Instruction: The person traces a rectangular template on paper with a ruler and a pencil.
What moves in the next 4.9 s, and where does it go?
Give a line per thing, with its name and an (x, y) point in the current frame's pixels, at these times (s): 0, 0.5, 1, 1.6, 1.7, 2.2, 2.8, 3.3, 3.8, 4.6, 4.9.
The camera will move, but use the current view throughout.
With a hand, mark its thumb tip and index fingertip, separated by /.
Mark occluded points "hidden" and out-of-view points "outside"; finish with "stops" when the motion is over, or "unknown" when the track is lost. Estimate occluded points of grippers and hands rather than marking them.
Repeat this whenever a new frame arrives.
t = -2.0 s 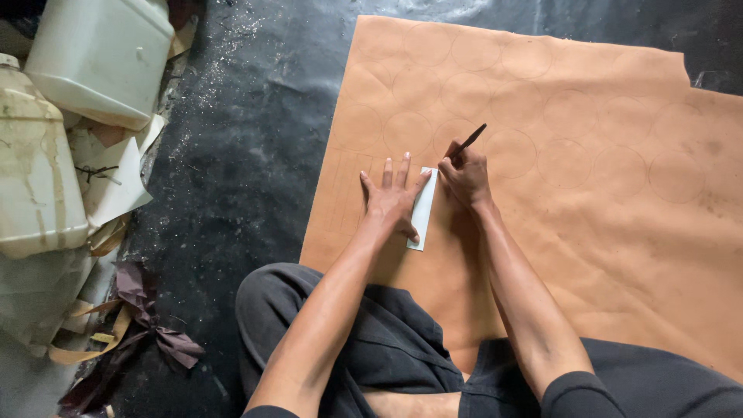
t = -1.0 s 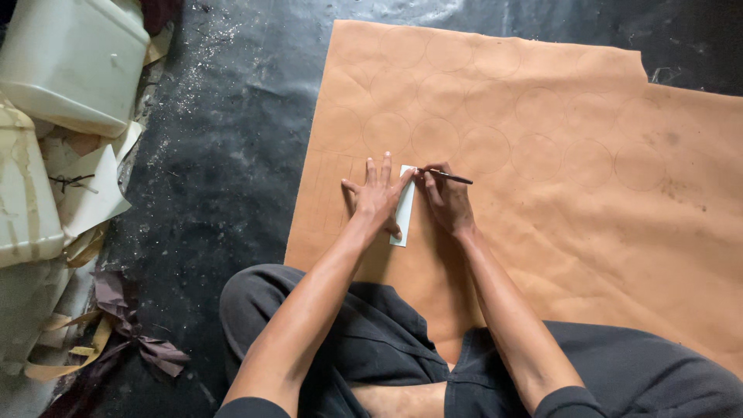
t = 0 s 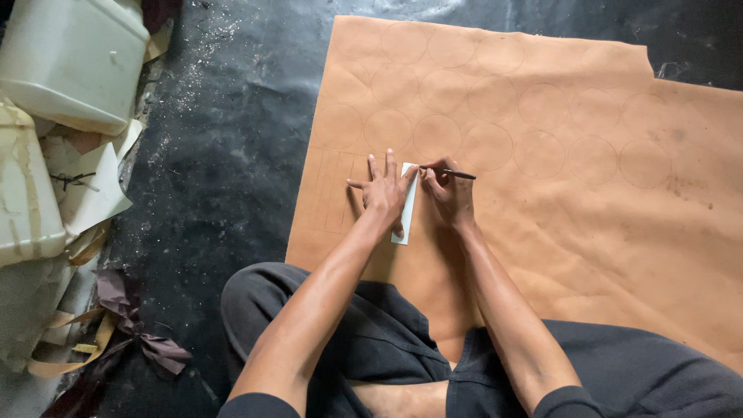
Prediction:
black pencil: (448, 172) (448, 174) (446, 178) (440, 196) (439, 201) (433, 232) (431, 248) (452, 179) (448, 175) (436, 211) (432, 231)
left hand: (393, 199)/(420, 169) (397, 199)/(423, 168) (394, 218)/(419, 168) (396, 198)/(420, 168) (395, 192)/(421, 168) (396, 190)/(418, 169) (393, 189)/(417, 169) (393, 190)/(413, 171) (395, 191)/(419, 168) (400, 183)/(417, 166) (397, 185)/(417, 166)
right hand: (427, 172)/(424, 170) (426, 171)/(424, 169) (427, 178)/(426, 176) (423, 196)/(422, 195) (421, 202)/(420, 201) (416, 231)/(414, 230) (415, 249)/(412, 249) (430, 174)/(429, 170) (428, 171)/(426, 167) (417, 212)/(416, 210) (415, 231)/(412, 230)

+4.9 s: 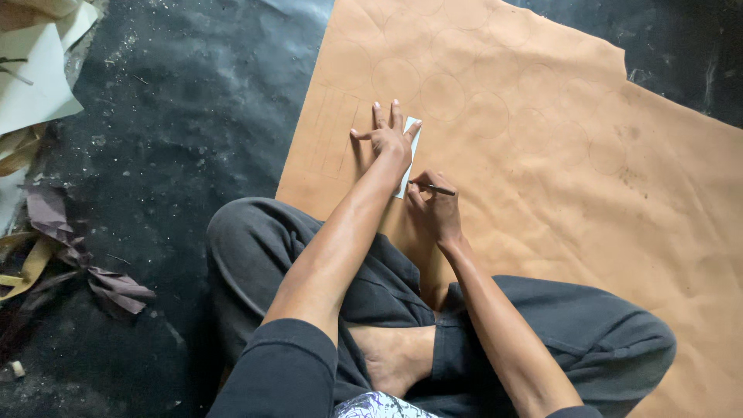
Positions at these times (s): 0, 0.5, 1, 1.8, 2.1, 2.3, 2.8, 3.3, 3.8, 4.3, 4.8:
white rectangular template strip: (411, 158) (412, 157) (412, 157) (413, 159) (412, 159) (412, 160) (413, 159) (416, 167) (426, 170) (425, 166) (424, 162)
black pencil: (433, 188) (427, 204) (429, 203) (429, 203) (431, 203) (434, 204) (438, 204) (460, 203) (425, 204) (436, 176) (437, 173)
left hand: (399, 139)/(419, 124) (395, 145)/(418, 125) (396, 144)/(419, 126) (396, 151)/(425, 127) (398, 151)/(425, 126) (397, 151)/(423, 126) (402, 148)/(426, 127) (403, 204)/(428, 135) (405, 174)/(399, 117) (387, 148)/(378, 119) (387, 152)/(381, 119)
right hand: (416, 186)/(413, 185) (408, 206)/(405, 204) (402, 200)/(398, 198) (406, 201)/(403, 197) (410, 201)/(407, 198) (414, 202)/(412, 200) (416, 202)/(414, 200) (450, 191)/(437, 183) (415, 199)/(408, 182) (417, 182)/(420, 156) (418, 178)/(422, 152)

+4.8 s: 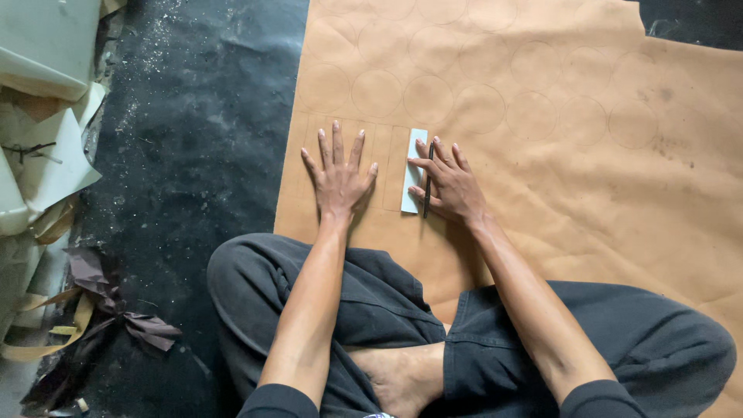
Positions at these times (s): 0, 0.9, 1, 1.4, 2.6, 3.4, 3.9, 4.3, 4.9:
left hand: (375, 166)/(363, 135) (374, 166)/(363, 134) (374, 166)/(363, 134) (393, 175)/(381, 133) (398, 207)/(415, 145) (402, 207)/(410, 145) (401, 208)/(412, 136) stops

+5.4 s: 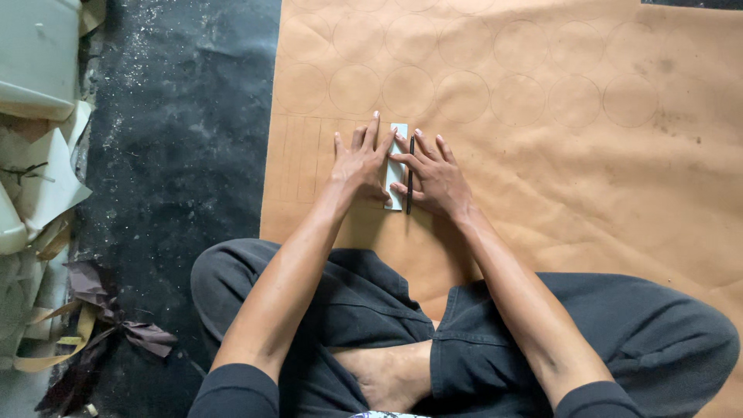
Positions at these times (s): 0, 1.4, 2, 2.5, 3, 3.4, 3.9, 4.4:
black pencil: (410, 175) (436, 107) (431, 106) (429, 106) (432, 107) (438, 108) (442, 110) (444, 110)
left hand: (387, 204)/(394, 131) (387, 200)/(398, 128) (381, 177)/(401, 127) (384, 197)/(397, 127) (386, 204)/(397, 127) stops
right hand: (394, 185)/(391, 159) (414, 108)/(408, 104) (410, 113)/(409, 115) (409, 112)/(408, 116) (414, 113)/(414, 116) (418, 114)/(417, 116) (422, 114)/(421, 117) (424, 114)/(425, 117)

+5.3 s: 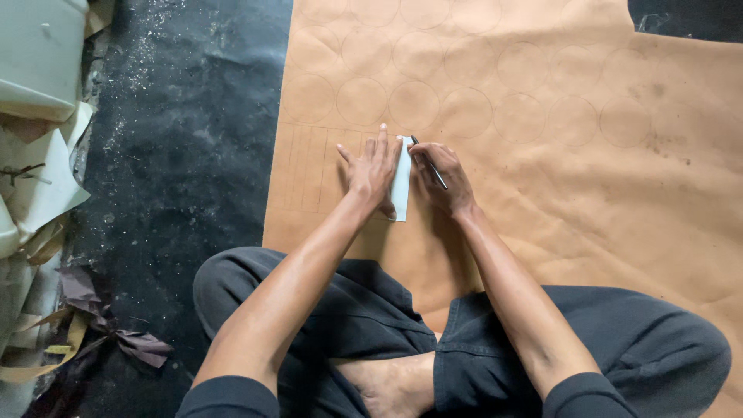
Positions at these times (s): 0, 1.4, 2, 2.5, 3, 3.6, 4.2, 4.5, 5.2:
white rectangular template strip: (402, 179) (403, 178) (403, 180) (403, 180) (406, 177) (410, 160) (411, 156) (410, 153) (402, 180)
black pencil: (430, 164) (442, 150) (442, 153) (437, 163) (430, 178) (424, 198) (419, 215) (418, 218) (429, 225)
left hand: (385, 165)/(405, 140) (388, 159)/(408, 142) (386, 164)/(412, 143) (384, 164)/(407, 142) (381, 167)/(407, 142) (373, 175)/(410, 137) (378, 166)/(410, 135) (379, 179)/(410, 135) (385, 166)/(415, 143)
right hand: (419, 160)/(410, 154) (426, 143)/(425, 144) (424, 144)/(426, 146) (418, 158)/(420, 162) (415, 178)/(418, 182) (412, 203)/(414, 207) (403, 218)/(405, 224) (403, 222)/(410, 226) (408, 223)/(408, 223)

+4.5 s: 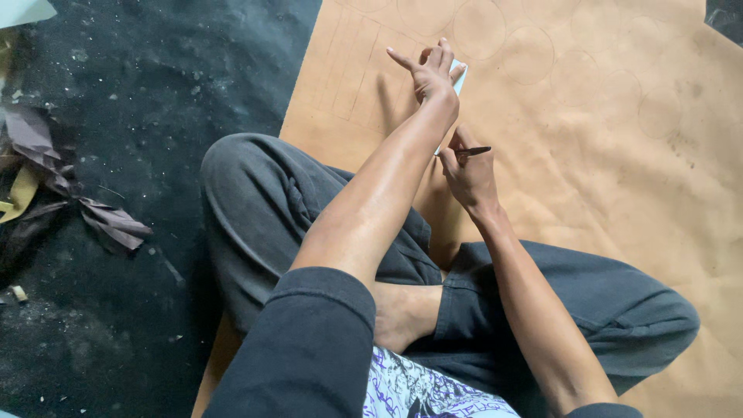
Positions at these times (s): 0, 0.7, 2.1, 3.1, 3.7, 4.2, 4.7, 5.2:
white rectangular template strip: (457, 84) (458, 107) (458, 108) (452, 109) (470, 113) (466, 117) stops
black pencil: (466, 151) (469, 163) (472, 161) (472, 141) (475, 137) (486, 123) stops
left hand: (416, 103)/(462, 64) (448, 83)/(483, 68) (440, 103)/(480, 67) (431, 152)/(469, 70) (424, 103)/(423, 58) (456, 214)/(466, 168) (453, 222)/(464, 173) (450, 226)/(464, 180)
right hand: (447, 152)/(454, 157) (447, 155)/(447, 155) (450, 156)/(453, 159) (463, 136)/(454, 126) (454, 143)/(460, 115) (462, 134)/(469, 102) stops

